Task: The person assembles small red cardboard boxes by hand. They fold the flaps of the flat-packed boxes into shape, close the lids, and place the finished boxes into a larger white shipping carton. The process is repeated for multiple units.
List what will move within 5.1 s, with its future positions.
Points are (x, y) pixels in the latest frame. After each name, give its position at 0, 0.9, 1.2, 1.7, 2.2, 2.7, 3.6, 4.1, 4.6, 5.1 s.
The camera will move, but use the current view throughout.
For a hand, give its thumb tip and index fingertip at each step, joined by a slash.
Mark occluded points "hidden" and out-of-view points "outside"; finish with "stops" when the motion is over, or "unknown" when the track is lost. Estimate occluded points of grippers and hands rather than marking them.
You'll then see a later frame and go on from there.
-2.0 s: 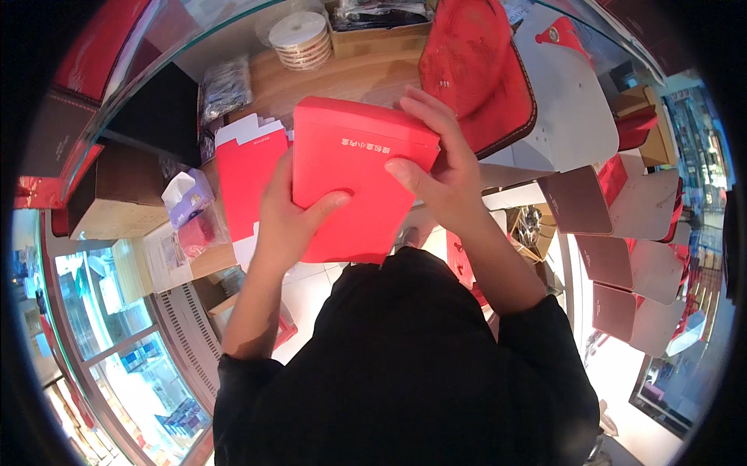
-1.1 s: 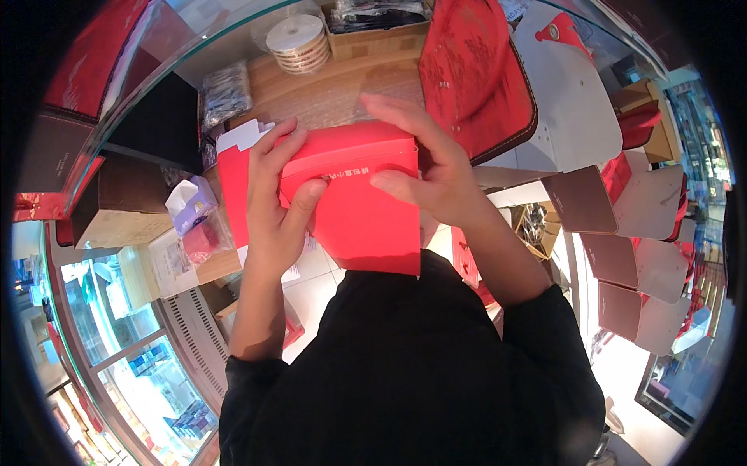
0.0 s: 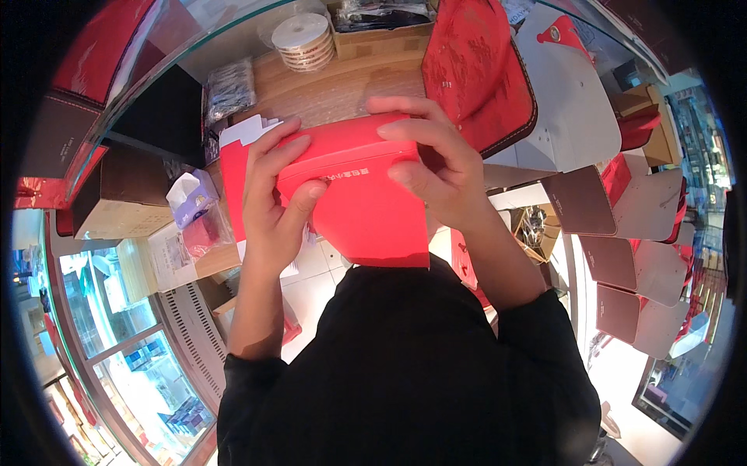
small red cardboard box: (358, 192) (350, 192) (347, 119) (308, 179) (335, 205) (347, 208) stops
left hand: (326, 184)/(305, 138) (339, 175)/(328, 122) (330, 238)/(327, 211) (288, 204)/(280, 174) (294, 216)/(260, 155) (314, 224)/(282, 171) (301, 192)/(255, 117) (304, 199)/(284, 166) (317, 189)/(305, 145) (338, 185)/(327, 127)
right hand: (393, 166)/(385, 127) (387, 178)/(369, 130) (419, 135)/(435, 95) (398, 200)/(429, 125) (367, 236)/(377, 119) (384, 213)/(383, 126) (388, 177)/(411, 75) (391, 187)/(400, 141) (383, 180)/(389, 146) (373, 198)/(345, 138)

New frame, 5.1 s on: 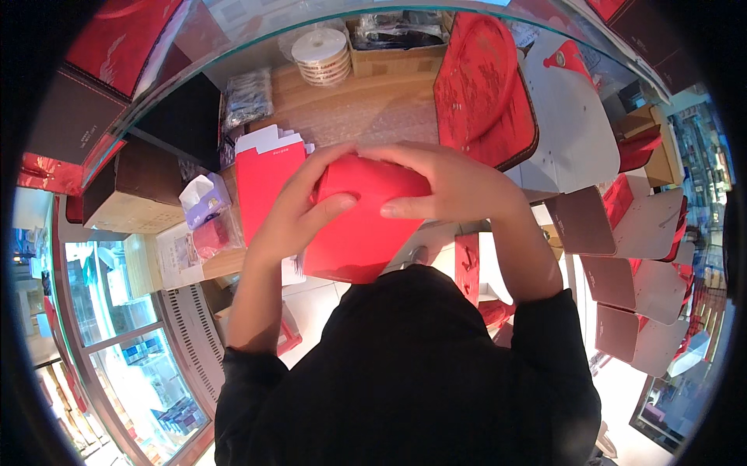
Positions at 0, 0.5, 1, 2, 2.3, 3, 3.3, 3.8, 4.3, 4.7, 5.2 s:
small red cardboard box: (362, 217) (359, 179) (365, 179) (362, 184) (365, 188) (370, 191) (369, 187) (364, 223) (367, 216) (371, 212) (493, 203)
left hand: (354, 197)/(345, 142) (387, 226)/(351, 132) (383, 229)/(359, 137) (380, 228)/(365, 149) (384, 233)/(374, 154) (386, 232)/(380, 156) (386, 223)/(370, 147) (354, 181)/(340, 125) (340, 171)/(336, 144) (340, 183)/(341, 166) (465, 219)/(475, 179)
right hand: (386, 210)/(361, 154) (384, 157)/(385, 114) (395, 151)/(397, 106) (396, 169)/(389, 123) (403, 168)/(390, 124) (397, 155)/(392, 128) (383, 178)/(384, 119) (401, 195)/(379, 145) (400, 183)/(380, 161) (404, 199)/(387, 170) (531, 227)/(527, 198)

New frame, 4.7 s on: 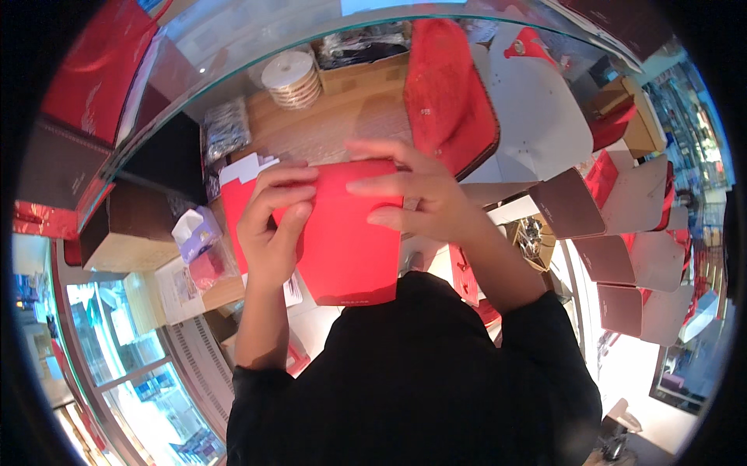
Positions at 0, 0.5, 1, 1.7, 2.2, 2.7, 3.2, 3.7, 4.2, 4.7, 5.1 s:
small red cardboard box: (344, 231) (505, 211) (592, 249) (609, 174) (571, 107) (485, 107) (493, 115) (485, 123) (469, 83) (469, 76) (469, 76)
left hand: (311, 207)/(311, 191) (427, 225)/(430, 186) (525, 225)/(533, 83) (535, 170)/(581, 110) (480, 138)/(450, 87) (464, 136)/(452, 88) (440, 137)/(429, 89) (441, 141)/(432, 92) (436, 149)/(434, 99) (442, 148)/(436, 94) (423, 190)/(406, 138)
right hand: (374, 214)/(353, 188) (496, 223)/(485, 196) (619, 246)/(640, 184) (599, 218)/(634, 155) (514, 148)/(540, 123) (469, 118)/(473, 94) (453, 141)/(431, 106) (440, 134)/(421, 114) (431, 95)/(417, 77) (434, 140)/(427, 115) (456, 121)/(455, 114)

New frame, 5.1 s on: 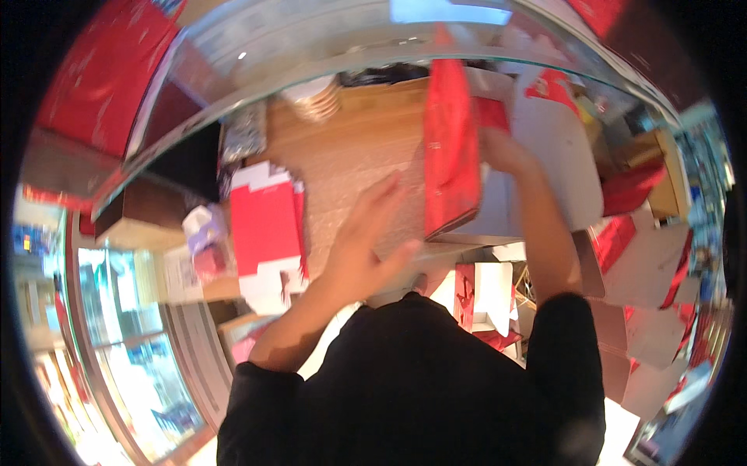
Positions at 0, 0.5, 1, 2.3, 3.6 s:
small red cardboard box: (265, 225) (265, 225) (278, 211) (307, 280) (301, 245)
left hand: (408, 242)/(401, 186) (273, 263)/(253, 248) (262, 258)/(247, 242) (299, 263)/(301, 250) (283, 238)/(269, 208)
right hand: (477, 159)/(478, 151) (310, 249)/(319, 231) (320, 221)/(321, 220) (377, 300)/(330, 229) (338, 237)/(343, 228)

